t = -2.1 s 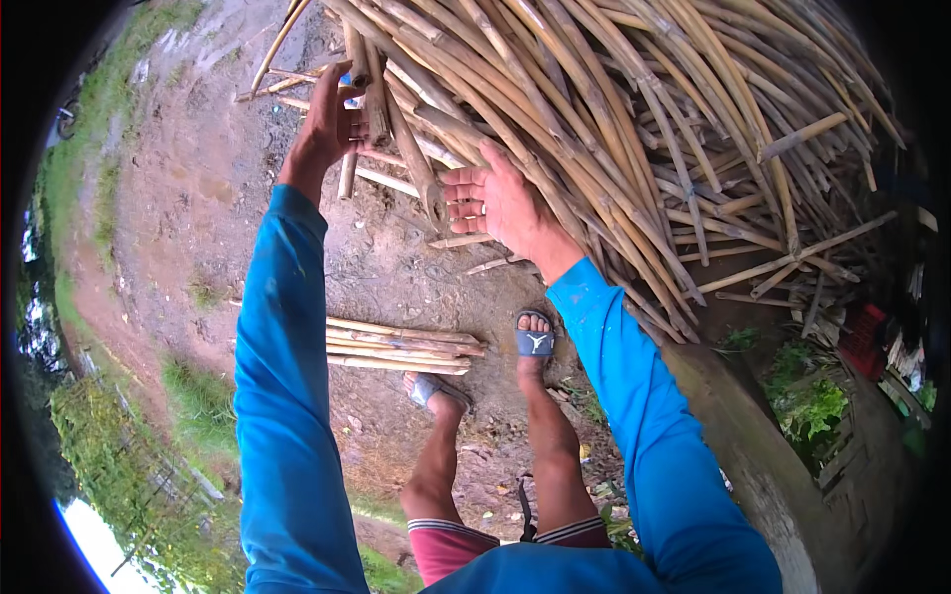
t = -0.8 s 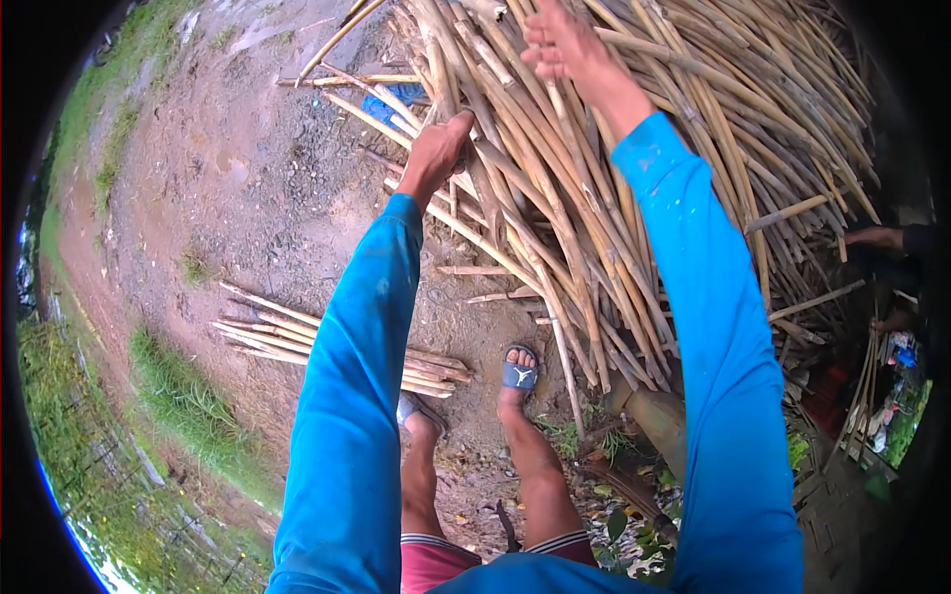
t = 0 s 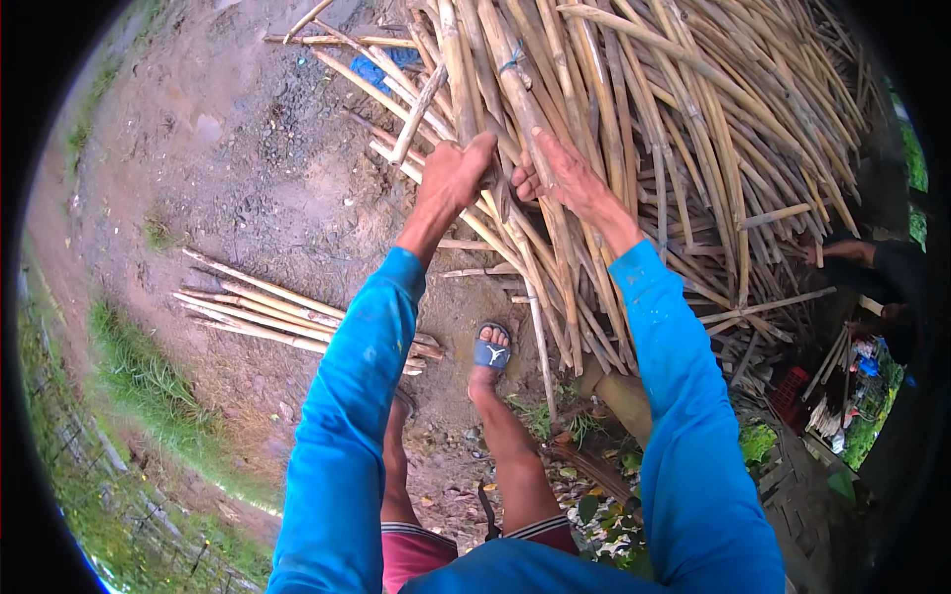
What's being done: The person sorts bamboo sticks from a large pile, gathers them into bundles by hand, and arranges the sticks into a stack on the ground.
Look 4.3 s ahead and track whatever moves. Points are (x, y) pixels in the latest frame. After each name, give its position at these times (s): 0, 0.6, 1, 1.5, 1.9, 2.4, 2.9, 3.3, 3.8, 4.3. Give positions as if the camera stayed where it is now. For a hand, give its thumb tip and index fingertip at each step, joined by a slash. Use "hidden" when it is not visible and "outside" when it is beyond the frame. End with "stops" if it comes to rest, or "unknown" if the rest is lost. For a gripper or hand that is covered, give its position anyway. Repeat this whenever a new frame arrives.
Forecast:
small bundle of bamboo sticks: (475, 82) (471, 77) (445, 132) (405, 118) (383, 75) (446, 80) (412, 51) (419, 83) (400, 111) (405, 119)
left hand: (485, 136)/(477, 174) (491, 134)/(513, 153) (457, 268)/(480, 290) (367, 252)/(389, 296) (376, 101)/(377, 98) (444, 108)/(465, 119) (354, 102)/(379, 129) (390, 154)/(400, 182) (382, 194)/(401, 214) (429, 169)/(428, 181)
right hand: (536, 133)/(521, 161) (486, 110)/(481, 140) (456, 251)/(456, 285) (427, 154)/(381, 189) (367, 135)/(342, 168) (439, 127)/(414, 159) (359, 119)/(348, 169) (414, 213)/(398, 173) (496, 196)/(514, 216) (506, 247)/(523, 274)

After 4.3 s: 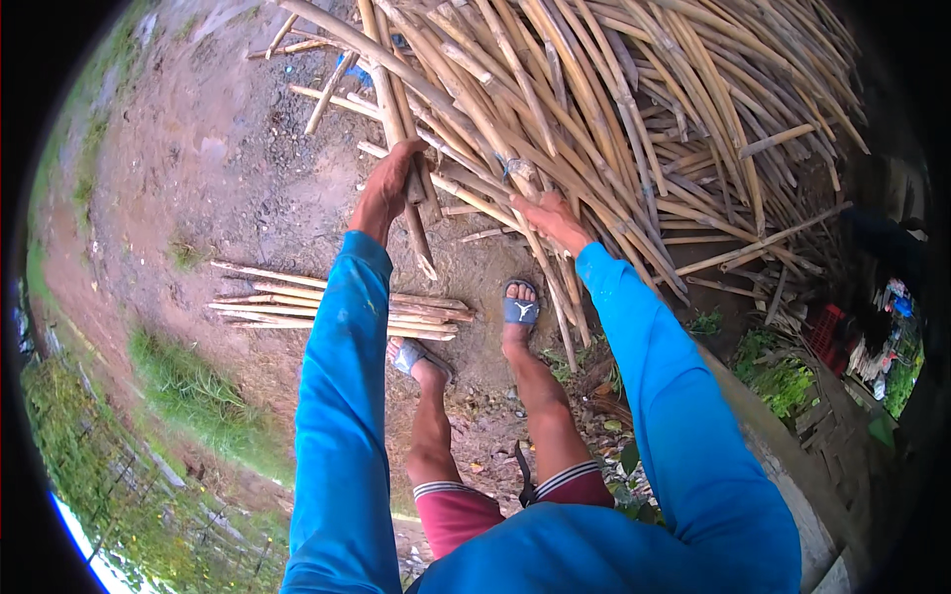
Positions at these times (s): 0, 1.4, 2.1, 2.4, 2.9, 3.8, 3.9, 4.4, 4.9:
small bundle of bamboo sticks: (395, 101) (370, 185) (424, 252) (427, 263) (423, 245) (468, 273) (467, 294) (367, 361) (270, 388)
left hand: (425, 140)/(428, 152) (418, 319)/(432, 323) (474, 335)/(491, 347) (463, 339)/(482, 349) (495, 366)/(479, 357) (498, 360)/(565, 364) (504, 388)/(566, 392) (455, 403)/(505, 402) (320, 435)/(372, 422)
right hand: (512, 200)/(535, 225) (404, 250)/(411, 287) (445, 275)/(449, 280) (482, 330)/(496, 331) (462, 358)/(462, 336) (577, 489)/(588, 451) (578, 513)/(592, 478) (555, 498)/(576, 468) (482, 488)/(502, 455)

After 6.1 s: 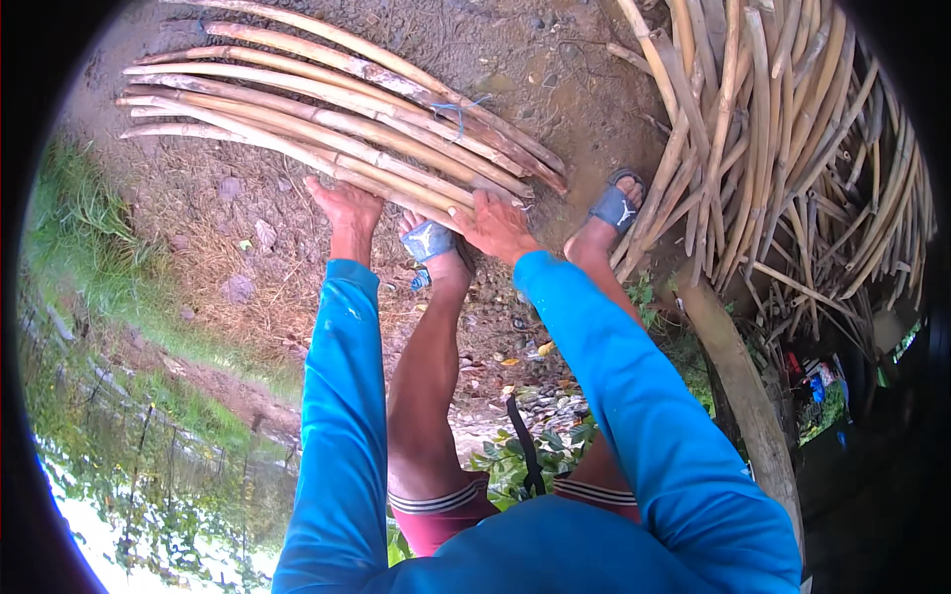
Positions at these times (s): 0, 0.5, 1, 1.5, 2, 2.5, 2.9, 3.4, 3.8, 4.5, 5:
small bundle of bamboo sticks: (334, 137) (345, 114) (345, 114) (345, 114) (345, 114) hidden hidden hidden hidden hidden hidden
long grey bamboo stick: hidden hidden outside (201, 239) (272, 145) (393, 160) (393, 160) hidden hidden hidden hidden
thick bundle of bamboo sticks: hidden hidden hidden hidden hidden (756, 117) (756, 117) (759, 62) (762, 36) (740, 122) (743, 198)
left hand: (302, 178)/(351, 153) (456, 87)/(435, 87) unknown
right hand: (445, 223)/(475, 209) (472, 275)/(481, 278) (500, 299)/(520, 275) (512, 258)/(553, 204) (464, 232)/(471, 226) (522, 202)/(527, 206) (697, 167)/(704, 158) (672, 142)/(684, 133) (675, 137)/(659, 143) (664, 170)/(672, 150) (652, 295)/(665, 284)

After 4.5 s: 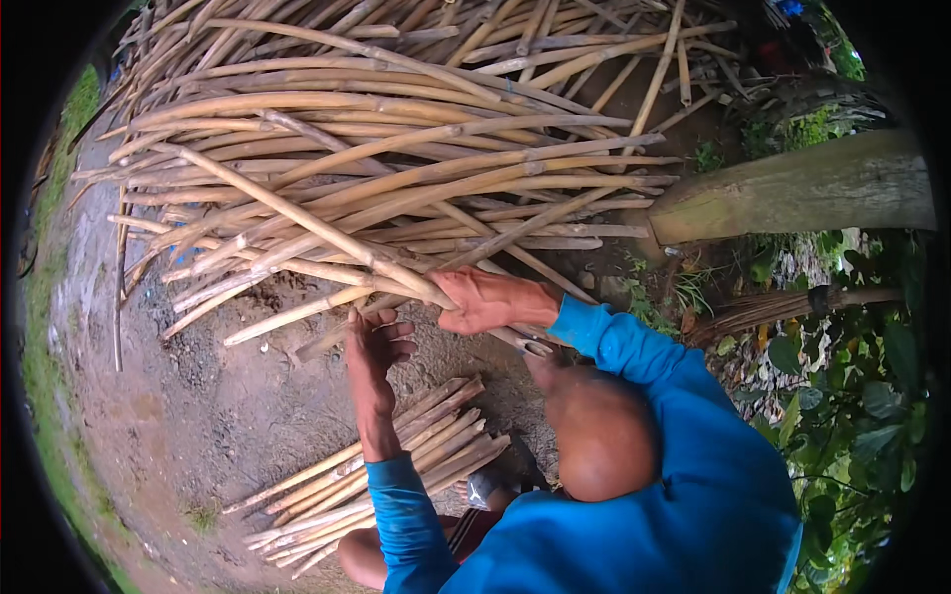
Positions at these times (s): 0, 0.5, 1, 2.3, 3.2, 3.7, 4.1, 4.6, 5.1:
thick bundle of bamboo sticks: (357, 260) (420, 294) (446, 265) (351, 271) (336, 261) stops
left hand: (351, 311)/(392, 316) (310, 360)/(357, 294) (378, 336)/(425, 300) (440, 283)/(465, 280) (437, 264)/(428, 258) (441, 262)/(436, 249) (441, 257)/(441, 243) (445, 263)/(443, 239) (448, 259)/(470, 259)
right hand: (439, 324)/(430, 292) (631, 304)/(623, 283) (644, 220)/(638, 189) (478, 161)/(490, 145) (453, 164)/(498, 178) stops

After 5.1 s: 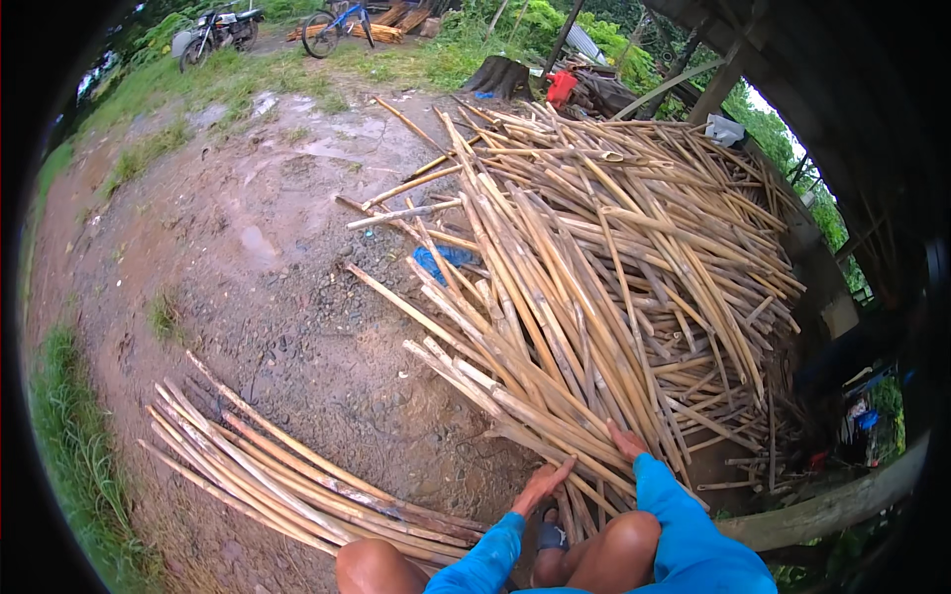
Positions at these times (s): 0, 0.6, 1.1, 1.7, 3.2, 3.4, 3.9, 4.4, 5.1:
left hand: (574, 460)/(565, 474) (569, 458)/(551, 468) (571, 458)/(556, 464) (570, 460)/(556, 463) (573, 461)/(560, 462) (572, 460)/(561, 461) (580, 460)/(566, 461) (586, 463)/(574, 461) (580, 462)/(578, 452)
right hand: (609, 423)/(615, 446) (603, 423)/(613, 440) (606, 422)/(614, 446) (603, 421)/(615, 437) (602, 418)/(613, 433) (602, 419)/(613, 433) (597, 424)/(609, 434) (597, 432)/(605, 445) (592, 453)/(596, 447)

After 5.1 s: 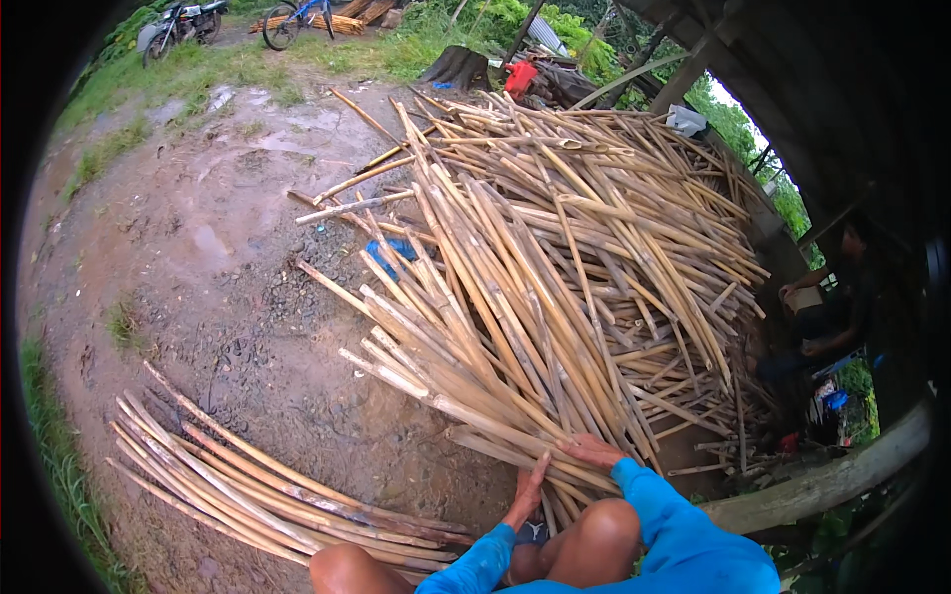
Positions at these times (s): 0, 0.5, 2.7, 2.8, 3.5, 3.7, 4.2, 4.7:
thick bundle of bamboo sticks: (468, 398) (440, 368) (251, 406) (245, 407) (242, 382) (221, 386) (230, 389) (189, 482)
left hand: (547, 456)/(544, 446) (468, 413)/(485, 397) unknown
right hand: (559, 447)/(563, 440) (503, 445)/(520, 398) unknown

